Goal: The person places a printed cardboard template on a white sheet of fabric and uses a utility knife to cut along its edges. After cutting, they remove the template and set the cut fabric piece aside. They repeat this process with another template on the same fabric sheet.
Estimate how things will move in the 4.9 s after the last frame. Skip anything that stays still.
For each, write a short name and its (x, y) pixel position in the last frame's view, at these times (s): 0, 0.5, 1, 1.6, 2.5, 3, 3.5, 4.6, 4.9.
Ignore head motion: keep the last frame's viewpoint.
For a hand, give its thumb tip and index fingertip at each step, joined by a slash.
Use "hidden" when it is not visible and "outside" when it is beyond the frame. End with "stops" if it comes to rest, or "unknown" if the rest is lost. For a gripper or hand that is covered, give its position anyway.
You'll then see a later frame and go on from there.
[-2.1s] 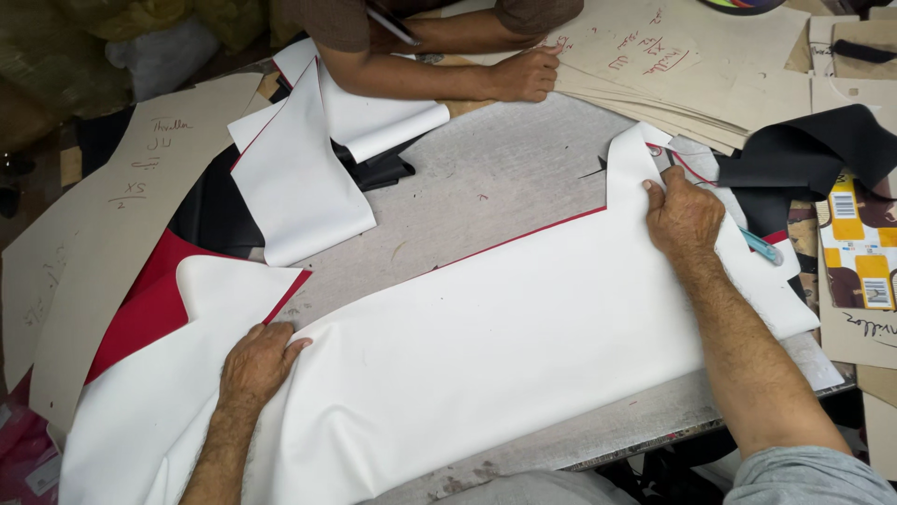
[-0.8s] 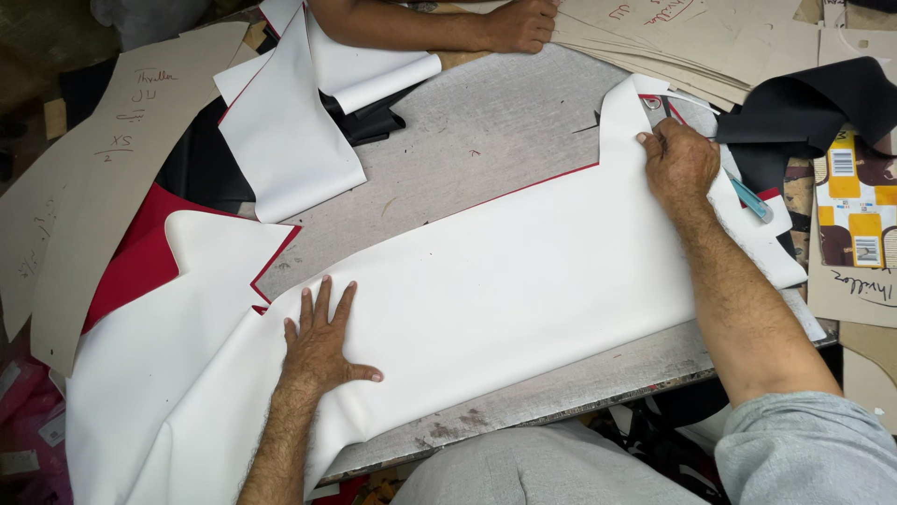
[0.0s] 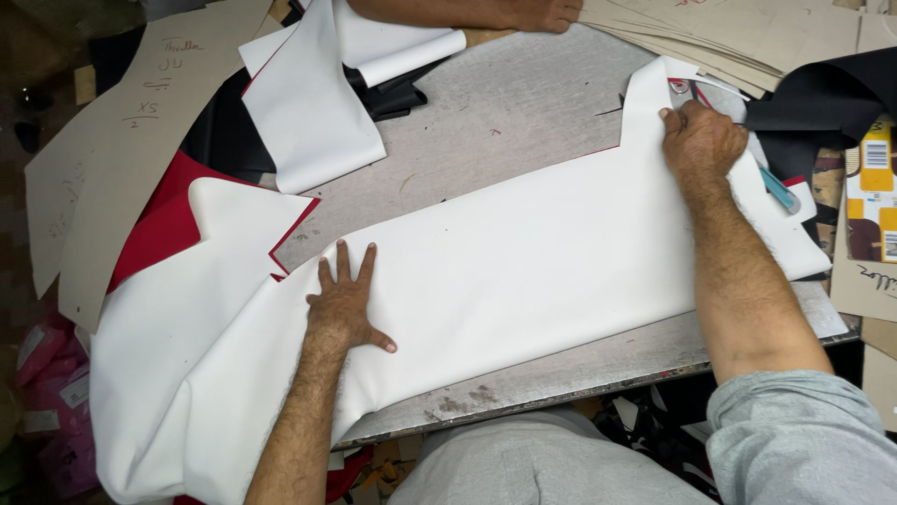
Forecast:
white fabric sheet with red backing: (455, 295) (479, 280) (455, 280) (437, 287) (417, 294) (429, 294) (400, 309) (445, 294) (477, 272)
left hand: (394, 356)/(372, 248) (396, 351)/(356, 249) (172, 458)/(67, 477) (107, 465)/(108, 452) (13, 405)/(16, 400) (46, 367)/(40, 369) (245, 352)/(226, 315) (416, 365)/(364, 311) (528, 326)/(476, 274)
right hand: (663, 110)/(679, 122) (391, 282)/(373, 250) (370, 307)/(362, 254) (361, 307)/(350, 254) (351, 310)/(343, 256) (346, 312)/(338, 257) (348, 318)/(345, 263) (632, 265)/(660, 204) (642, 263)/(672, 203)

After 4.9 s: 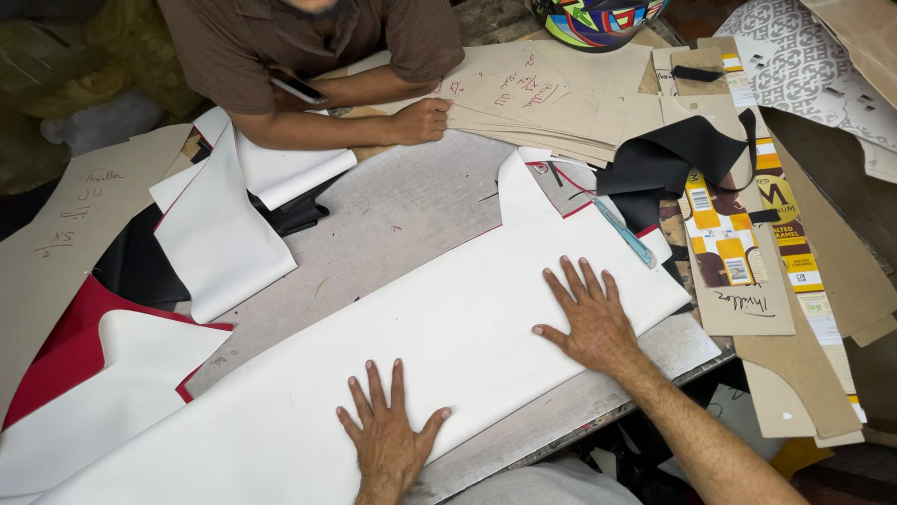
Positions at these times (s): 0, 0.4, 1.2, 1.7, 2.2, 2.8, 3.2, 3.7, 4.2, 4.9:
white fabric sheet with red backing: (392, 368) (400, 350) (417, 361) stops
stack of cardboard templates: (540, 95) (540, 95) (524, 92) (522, 80) (533, 83) (533, 84) (531, 86) (535, 68) stops
left hand: (449, 412)/(393, 368) (461, 401)/(399, 353) stops
right hand: (538, 330)/(550, 272) (547, 263)/(549, 217) (538, 152)/(545, 94) (563, 133)/(563, 85) (568, 125)/(567, 92) (567, 137)/(562, 104) (570, 139)/(561, 107) (580, 99)/(567, 77) (564, 141)/(545, 99) (564, 110)/(538, 93)

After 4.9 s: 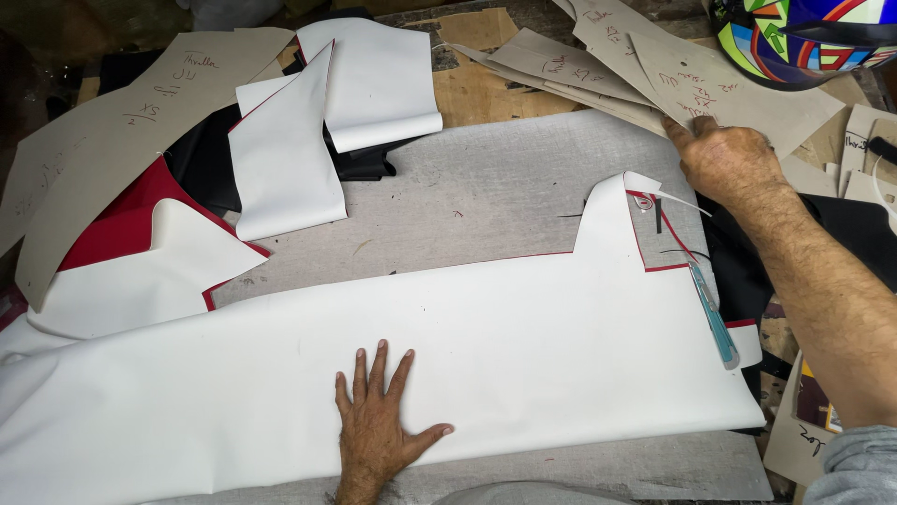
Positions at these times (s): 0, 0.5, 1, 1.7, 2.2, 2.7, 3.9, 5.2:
long tapered cardboard template: (610, 98) (601, 100) (579, 112) (587, 132) (592, 146) (620, 203) (496, 353) (516, 342)
stack of cardboard templates: (680, 84) (670, 75) (662, 79) (672, 98) (674, 183) stops
left hand: (452, 429)/(408, 353) (452, 429)/(407, 353) (451, 428)/(408, 353) (451, 430)/(407, 353) (448, 435)/(405, 356) (444, 442)/(401, 366) (307, 363)/(309, 348) (300, 333)/(312, 325)
right hand: (692, 152)/(670, 122) (682, 147)/(661, 116) (681, 140)/(652, 123) (730, 70)/(730, 29) (646, 185)/(642, 172) (662, 234)/(667, 246) (611, 411)/(625, 364) (677, 377)/(682, 353)

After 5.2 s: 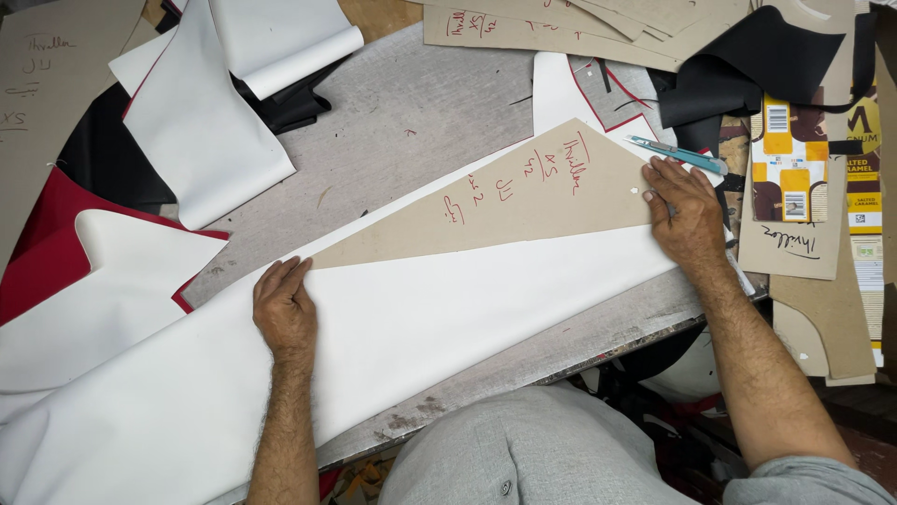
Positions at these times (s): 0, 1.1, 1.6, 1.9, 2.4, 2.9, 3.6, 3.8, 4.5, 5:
white fabric sheet with red backing: (406, 316) (402, 296) (403, 291) (400, 293) (408, 300) stops
left hand: (298, 275)/(307, 265) (283, 275)/(268, 263) (281, 270)/(272, 264) (277, 265)/(275, 259) (291, 268)/(298, 257) (290, 267)/(302, 254) (290, 264)/(298, 254) (292, 265)/(299, 254) (529, 230)/(507, 185) (545, 229)/(531, 162)

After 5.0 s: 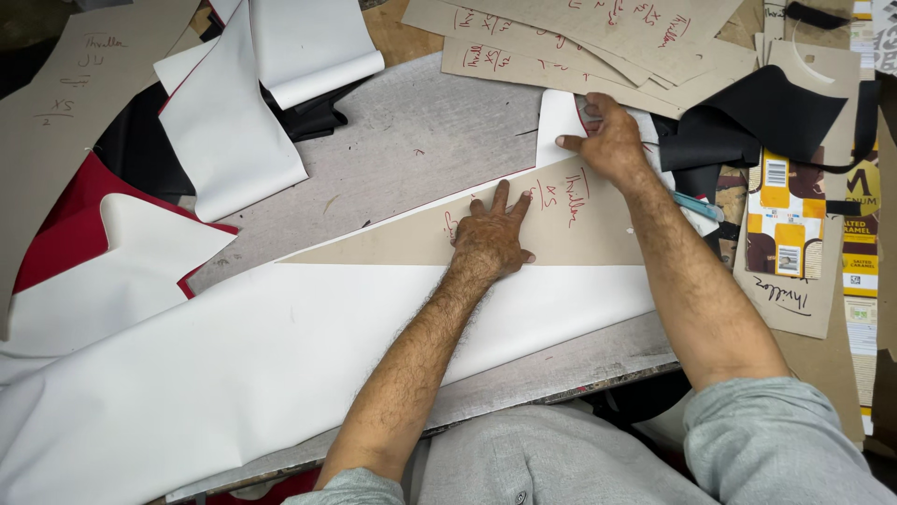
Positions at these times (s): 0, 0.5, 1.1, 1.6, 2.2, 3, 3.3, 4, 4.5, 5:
teal utility knife: (695, 206) (695, 206) (695, 206) (695, 206) (695, 206) (695, 206) (695, 206) (695, 206) (695, 206) (683, 172)
left hand: (532, 264)/(526, 197) (531, 261)/(528, 196) (533, 261)/(527, 192) (399, 269)/(374, 239) (299, 280)/(297, 266) (296, 287)/(288, 265) (295, 288)/(289, 267) (300, 285)/(292, 267) (602, 260)/(574, 187) (608, 262)/(570, 173)
right hand: (561, 141)/(589, 96) (558, 120)/(561, 108) (589, 124)/(590, 114) (614, 255)/(628, 231) (612, 253)/(623, 225) (603, 265)/(619, 234) (604, 264)/(623, 233) (609, 260)/(626, 232) (626, 257)/(638, 229) (677, 184)/(676, 162)

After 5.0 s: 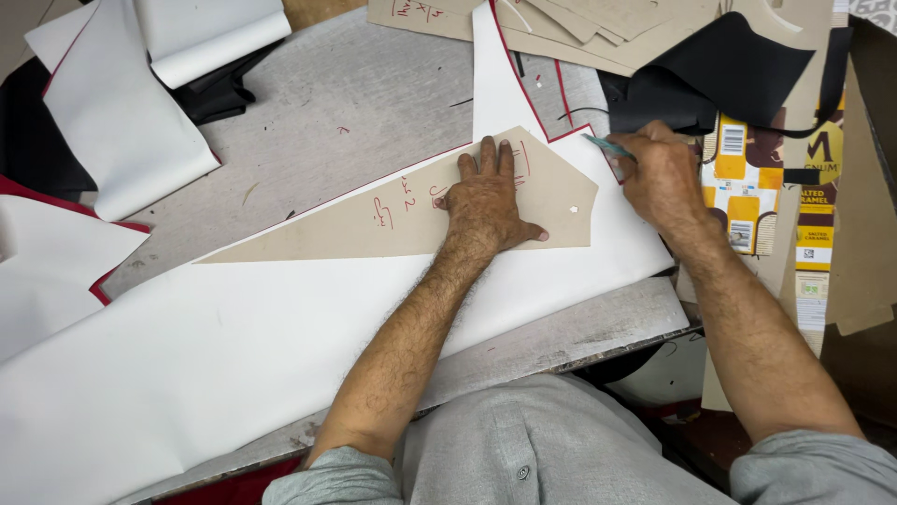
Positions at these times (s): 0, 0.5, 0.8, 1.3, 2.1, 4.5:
teal utility knife: (612, 149) (556, 139) (532, 115) (553, 122) (622, 185) (479, 241)
left hand: (545, 246)/(505, 148) (547, 239)/(508, 143) (545, 241)/(516, 136) (546, 238)/(520, 129) (542, 243)/(515, 135) (265, 279)/(243, 258)
right hand: (619, 157)/(617, 132) (578, 159)/(572, 130) (542, 142)/(534, 118) (555, 152)/(544, 132) (625, 214)/(612, 194) (551, 221)/(569, 203)

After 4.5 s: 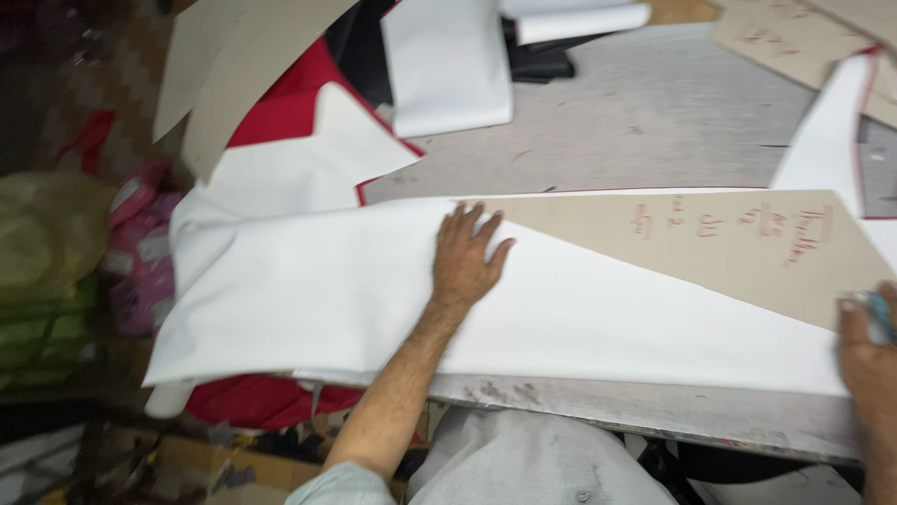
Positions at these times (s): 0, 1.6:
teal utility knife: (876, 311) outside
right hand: (835, 309)/(869, 299) (855, 312)/(888, 304)

